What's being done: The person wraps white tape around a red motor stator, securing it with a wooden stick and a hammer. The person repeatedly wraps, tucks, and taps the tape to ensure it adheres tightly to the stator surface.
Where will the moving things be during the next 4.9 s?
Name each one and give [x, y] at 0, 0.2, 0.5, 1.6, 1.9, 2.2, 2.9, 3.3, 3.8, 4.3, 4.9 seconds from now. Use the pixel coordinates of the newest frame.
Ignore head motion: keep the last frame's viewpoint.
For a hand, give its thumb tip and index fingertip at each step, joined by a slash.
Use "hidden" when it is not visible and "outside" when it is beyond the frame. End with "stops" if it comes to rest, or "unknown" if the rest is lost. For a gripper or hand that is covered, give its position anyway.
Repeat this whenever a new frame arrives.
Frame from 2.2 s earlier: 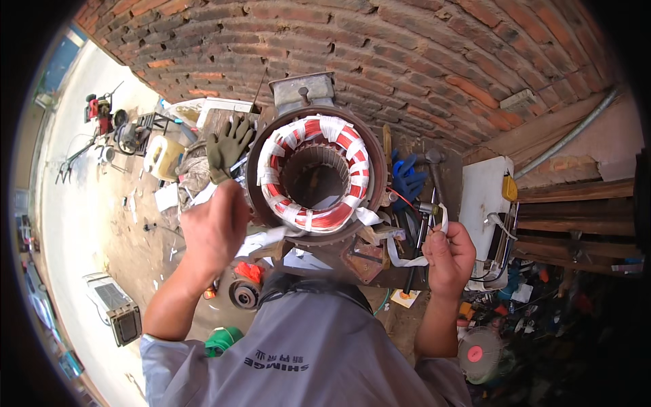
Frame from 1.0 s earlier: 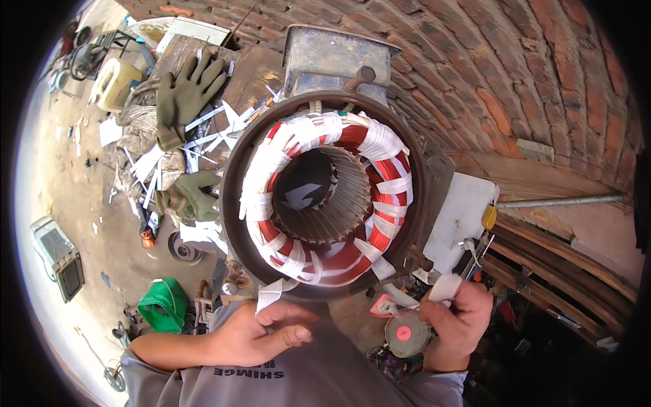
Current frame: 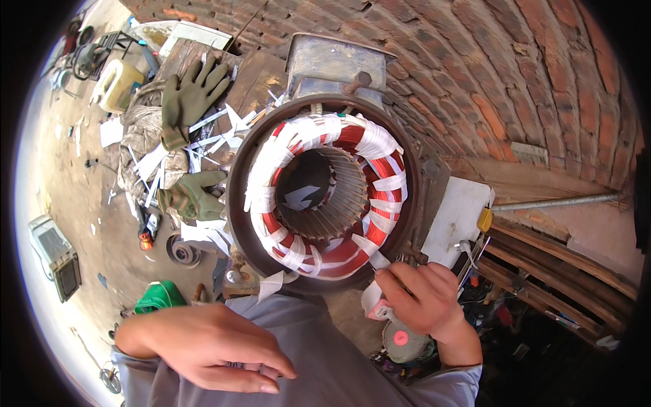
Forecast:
white binding tape strip: [374, 290] [366, 283] [354, 282] [420, 284] [428, 242] [457, 270] [411, 253] [442, 271] [421, 335] [387, 307] [367, 291]
left hand: [273, 390]/[289, 375] [315, 279]/[331, 258] [319, 216]/[316, 208] [220, 31]/[199, 36] unknown
right hand: [393, 287]/[384, 275] [384, 286]/[377, 274] [370, 286]/[376, 263] [413, 321]/[443, 304] [407, 263]/[425, 219] [403, 245]/[405, 232] [398, 279]/[401, 272] [513, 338]/[498, 324] outside [416, 373]/[402, 366] [394, 342]/[387, 340]

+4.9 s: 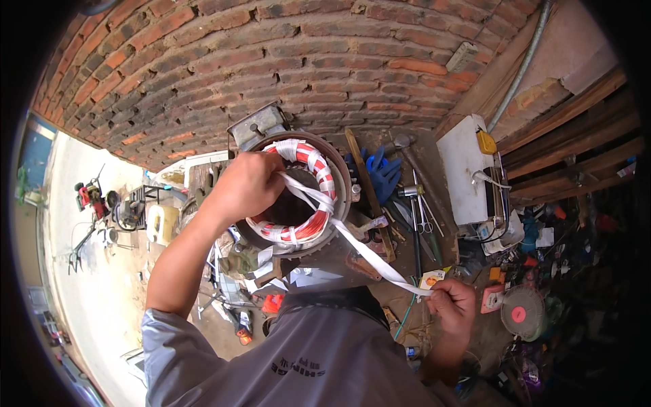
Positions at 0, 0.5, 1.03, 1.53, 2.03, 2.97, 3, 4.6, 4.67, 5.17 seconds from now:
white binding tape strip: [361, 249] [354, 249] [326, 192] [324, 209] [333, 196] [329, 196] [328, 195] [328, 235] [329, 233] [324, 240]
left hand: [276, 183]/[274, 182] [315, 193]/[311, 193] [298, 182]/[305, 175] [307, 206]/[299, 211] [323, 187]/[326, 184] [318, 211]/[312, 208] [319, 211]/[313, 209] [321, 238]/[330, 251] [322, 240]/[330, 253] [318, 251]/[328, 263]
right hand: [433, 293]/[428, 295] [421, 287]/[417, 290] [384, 256]/[392, 244] [336, 213]/[332, 197] [336, 196]/[332, 200] [323, 187]/[320, 197] [322, 188]/[319, 198] [336, 256]/[341, 255] [336, 256]/[341, 256] [404, 227]/[415, 219]

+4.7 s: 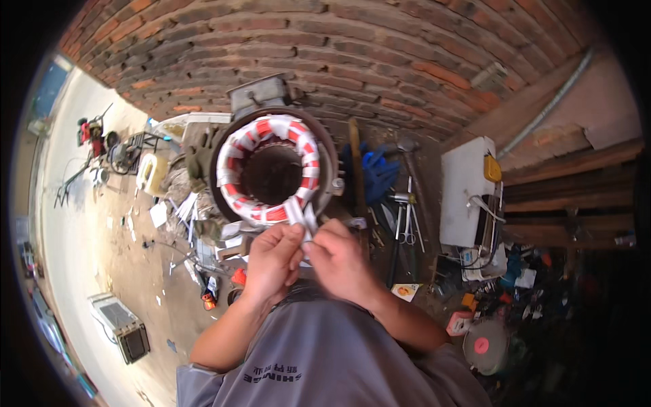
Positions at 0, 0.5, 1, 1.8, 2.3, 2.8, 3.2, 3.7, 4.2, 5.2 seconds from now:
white binding tape strip: [304, 221] [298, 226] [325, 227] [335, 233] [334, 234] [316, 234] [314, 233] [307, 225] [305, 230] [309, 213]
small mallet with yellow face and black grip: [398, 226] [395, 221] [453, 152] [305, 165] [309, 175] [414, 231] [408, 236] stops
left hand: [296, 225]/[301, 241] [289, 236]/[297, 251] [325, 253]/[315, 263] [326, 261]/[325, 258] [328, 262]/[325, 257] [317, 263]/[318, 276] [318, 256]/[330, 264] [284, 233]/[299, 206] [284, 225]/[302, 210] [283, 208]/[292, 205]
right hand: [305, 246]/[311, 246] [388, 232]/[401, 227] [432, 187]/[430, 164] [337, 165]/[303, 145] [352, 173]/[315, 148] [409, 240]/[414, 227] [329, 230]/[328, 220] [303, 228]/[310, 246] [306, 240]/[315, 252] [309, 231]/[322, 222]

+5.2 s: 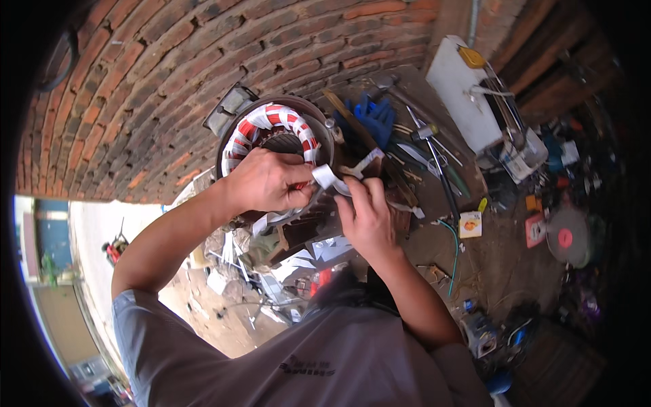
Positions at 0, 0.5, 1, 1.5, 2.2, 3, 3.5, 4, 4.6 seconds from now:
white binding tape strip: [330, 180] [292, 257] [325, 251] [309, 216] [334, 226] [377, 186] [415, 141] [369, 183] [332, 170]
thin wire lacing needle: hidden hidden hidden hidden hidden hidden hidden [371, 231] [331, 162]
left hand: [303, 188]/[309, 181] [315, 178]/[325, 166] [316, 175]/[324, 162] [319, 171]/[323, 166] [316, 174]/[319, 156] [395, 303]/[400, 294] [357, 276]/[355, 268] [364, 261]/[347, 239] [333, 273]/[321, 260]
right hand: [341, 199]/[347, 182] [276, 322]/[285, 323] [340, 308]/[338, 305] [287, 256]/[298, 266] [326, 255]/[330, 267] [435, 186]/[400, 204] [437, 109]/[440, 97] [389, 205]/[381, 195] [341, 155]/[339, 154]

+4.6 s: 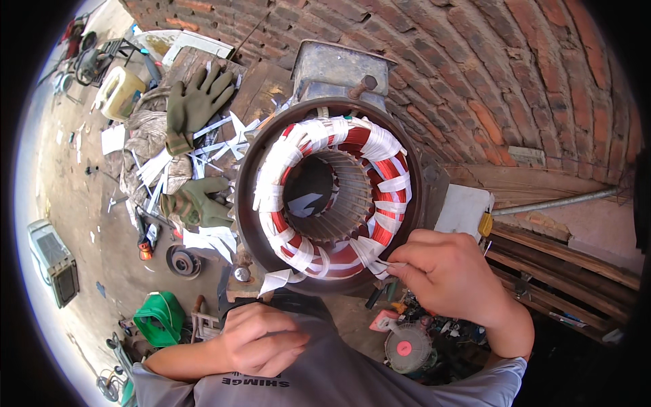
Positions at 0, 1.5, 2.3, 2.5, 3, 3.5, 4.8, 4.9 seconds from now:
white binding tape strip: [378, 270] [389, 311] [419, 275] [400, 296] [401, 319] [333, 285] [333, 279] [340, 293]
thin wire lacing needle: [384, 263] [320, 166] hidden hidden hidden hidden hidden hidden
left hand: [300, 344]/[304, 336] [308, 106]/[290, 100] [429, 242]/[439, 215] [333, 219]/[343, 209] [337, 217]/[337, 209] [319, 213]/[328, 201] [320, 197]/[323, 191] [323, 206]/[328, 198]
right hand: [401, 273]/[398, 267] [389, 358]/[390, 346] [398, 292]/[397, 286] [437, 341]/[431, 335] [401, 392]/[395, 388] [312, 329]/[312, 325] [311, 341]/[314, 340] [332, 354]/[329, 352]

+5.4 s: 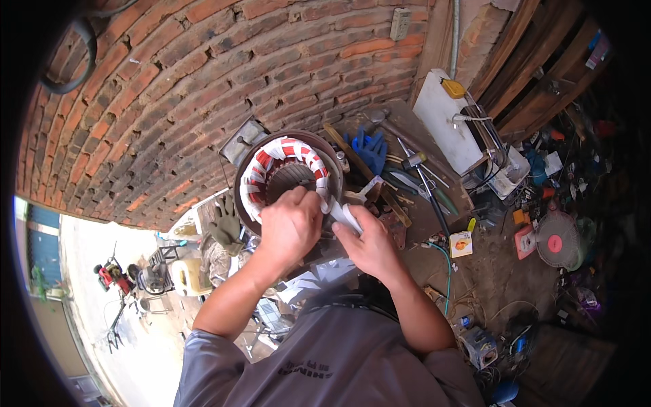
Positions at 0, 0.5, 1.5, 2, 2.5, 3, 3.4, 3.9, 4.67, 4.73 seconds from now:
white binding tape strip: [343, 215] [343, 208] [322, 206] [325, 211] [334, 213] [336, 222] [340, 211] [307, 244] [307, 261] [316, 255]
left hand: [314, 211]/[313, 208] [316, 210]/[315, 206] [325, 221]/[309, 203] [323, 223]/[315, 205] [325, 209]/[306, 215] [321, 200]/[299, 195] [325, 190]/[302, 186] [327, 187]/[307, 184] [316, 192]/[304, 186] [324, 185]/[309, 182]
right hand: [338, 224]/[344, 211] [351, 211]/[358, 202] [319, 206]/[330, 220] [330, 214]/[350, 225] [345, 216]/[351, 219] [340, 231]/[335, 233] [339, 235]/[338, 243] [266, 340]/[284, 336] [308, 337]/[312, 353] [317, 331]/[318, 349]

